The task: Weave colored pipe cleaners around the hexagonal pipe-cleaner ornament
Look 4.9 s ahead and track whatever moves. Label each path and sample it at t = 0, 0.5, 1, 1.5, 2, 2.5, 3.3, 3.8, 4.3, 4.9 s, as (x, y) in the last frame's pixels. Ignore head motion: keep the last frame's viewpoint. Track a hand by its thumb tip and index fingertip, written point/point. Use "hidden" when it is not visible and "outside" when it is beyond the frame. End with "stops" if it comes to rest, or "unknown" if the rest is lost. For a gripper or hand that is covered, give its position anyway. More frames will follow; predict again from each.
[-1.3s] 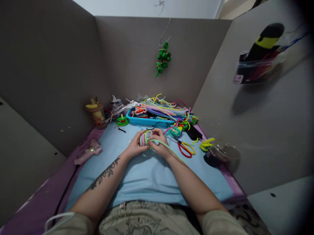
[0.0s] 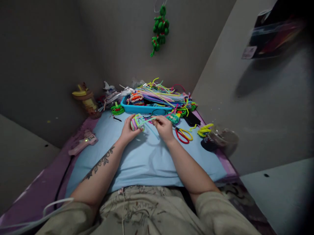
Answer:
pastel striped pipe-cleaner ornament: (137, 122) (142, 126) (142, 125) (142, 123) (139, 124) (138, 123) (129, 118) (136, 122) stops
mint green pipe cleaner: (149, 120) (151, 133) (151, 132) (146, 120) (142, 114) (139, 113) (126, 135) (135, 145) (148, 149) (142, 135)
left hand: (142, 129)/(135, 115) (146, 133)/(142, 118) (146, 133)/(142, 118) (146, 130)/(139, 117) (143, 126)/(138, 117) (140, 124)/(137, 117) (132, 120)/(127, 113) (140, 125)/(133, 116) stops
right hand: (153, 120)/(151, 119) (146, 125)/(147, 126) (146, 126)/(148, 127) (145, 128)/(147, 120) (144, 127)/(146, 117) (147, 125)/(143, 124) unknown

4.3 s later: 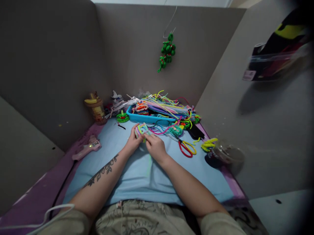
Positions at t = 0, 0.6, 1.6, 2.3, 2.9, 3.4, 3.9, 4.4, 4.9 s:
pastel striped pipe-cleaner ornament: (141, 131) (142, 132) (145, 137) (146, 135) (144, 134) (145, 135) (147, 134) stops
mint green pipe cleaner: (150, 160) (146, 145) (136, 135) (143, 126) (139, 125) (140, 124) (148, 122) (150, 120) (151, 123)
left hand: (144, 134)/(140, 125) (145, 135)/(140, 125) (149, 145)/(148, 128) (150, 144)/(146, 128) (148, 141)/(143, 125) unknown
right hand: (148, 140)/(143, 134) (153, 132)/(149, 131) (149, 138)/(148, 138) (148, 136)/(149, 137) (148, 139)/(147, 140) (149, 137)/(148, 136) (151, 136)/(152, 138) (151, 134)/(151, 133) (152, 131)/(152, 134)

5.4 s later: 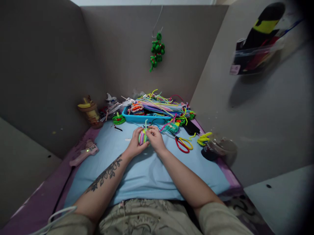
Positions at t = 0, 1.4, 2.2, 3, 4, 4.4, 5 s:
pastel striped pipe-cleaner ornament: (144, 136) (143, 136) (143, 139) (134, 131) (141, 136) stops
mint green pipe cleaner: (146, 125) (150, 136) (148, 143) (146, 141) (149, 149) (150, 151) (149, 142)
left hand: (148, 142)/(144, 129) (145, 143)/(143, 130) (145, 145)/(143, 131) (139, 135)/(130, 126) (144, 140)/(139, 129) stops
right hand: (147, 131)/(147, 135) (154, 132)/(149, 132) (152, 137)/(146, 136) (148, 140)/(143, 142) (146, 137)/(144, 139) (147, 136)/(146, 132) (147, 135)/(144, 133)

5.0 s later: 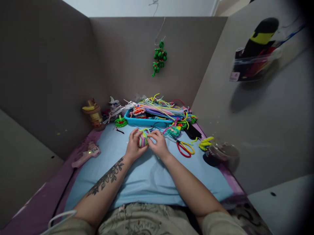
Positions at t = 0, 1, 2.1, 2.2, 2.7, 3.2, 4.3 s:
mint green pipe cleaner: (151, 145) (157, 153) (158, 128) (156, 126) (141, 128) (143, 138) (138, 130)
left hand: (147, 144)/(142, 132) (148, 145)/(145, 132) (148, 146)/(145, 133) (149, 147)/(146, 133) (147, 147)/(148, 138) (150, 148)/(137, 128) unknown
right hand: (149, 139)/(146, 136) (150, 136)/(148, 137) (149, 139)/(148, 137) (149, 139)/(148, 137) (148, 142)/(150, 141) (146, 144)/(147, 144) (146, 142)/(145, 142)

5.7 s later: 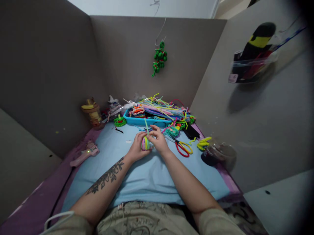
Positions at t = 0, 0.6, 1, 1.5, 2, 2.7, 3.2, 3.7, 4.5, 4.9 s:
mint green pipe cleaner: (147, 128) (147, 135) (145, 137) (145, 140) (145, 140) (146, 137) (146, 138) (147, 141) (149, 146) (149, 143)
right hand: (147, 136)/(148, 137) (147, 135)/(147, 135) (149, 137)/(144, 137) (149, 138)/(145, 139) (150, 138)/(145, 137) (148, 140)/(146, 141) (150, 139)/(146, 138) (150, 139)/(147, 140) (151, 144)/(147, 143) (148, 141)/(148, 141)

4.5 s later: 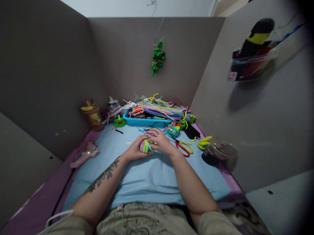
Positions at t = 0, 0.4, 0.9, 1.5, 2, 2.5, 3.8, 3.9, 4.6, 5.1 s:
pastel striped pipe-cleaner ornament: (145, 146) (144, 142) (144, 140) (143, 139) (144, 142) (146, 144) (141, 137) (141, 137) (141, 138) (143, 140)
mint green pipe cleaner: (149, 146) (148, 143) (155, 142) (152, 136) (153, 133) (151, 132) (144, 131) (143, 131) (143, 130) (144, 133)
left hand: (149, 154)/(150, 138) (147, 148)/(147, 134) (147, 146)/(144, 131) (149, 148)/(140, 130) (148, 149)/(146, 133) (149, 152)/(149, 135) (146, 142)/(140, 131) (146, 142)/(141, 131) (146, 143)/(141, 131) (150, 147)/(143, 131)
right hand: (150, 145)/(147, 144) (147, 141)/(147, 142) (146, 143)/(147, 143) (146, 140)/(147, 140) (149, 136)/(150, 136) (150, 135)/(151, 138) (146, 140)/(142, 138) (146, 141)/(141, 138) (148, 141)/(141, 136) (147, 138)/(144, 137)

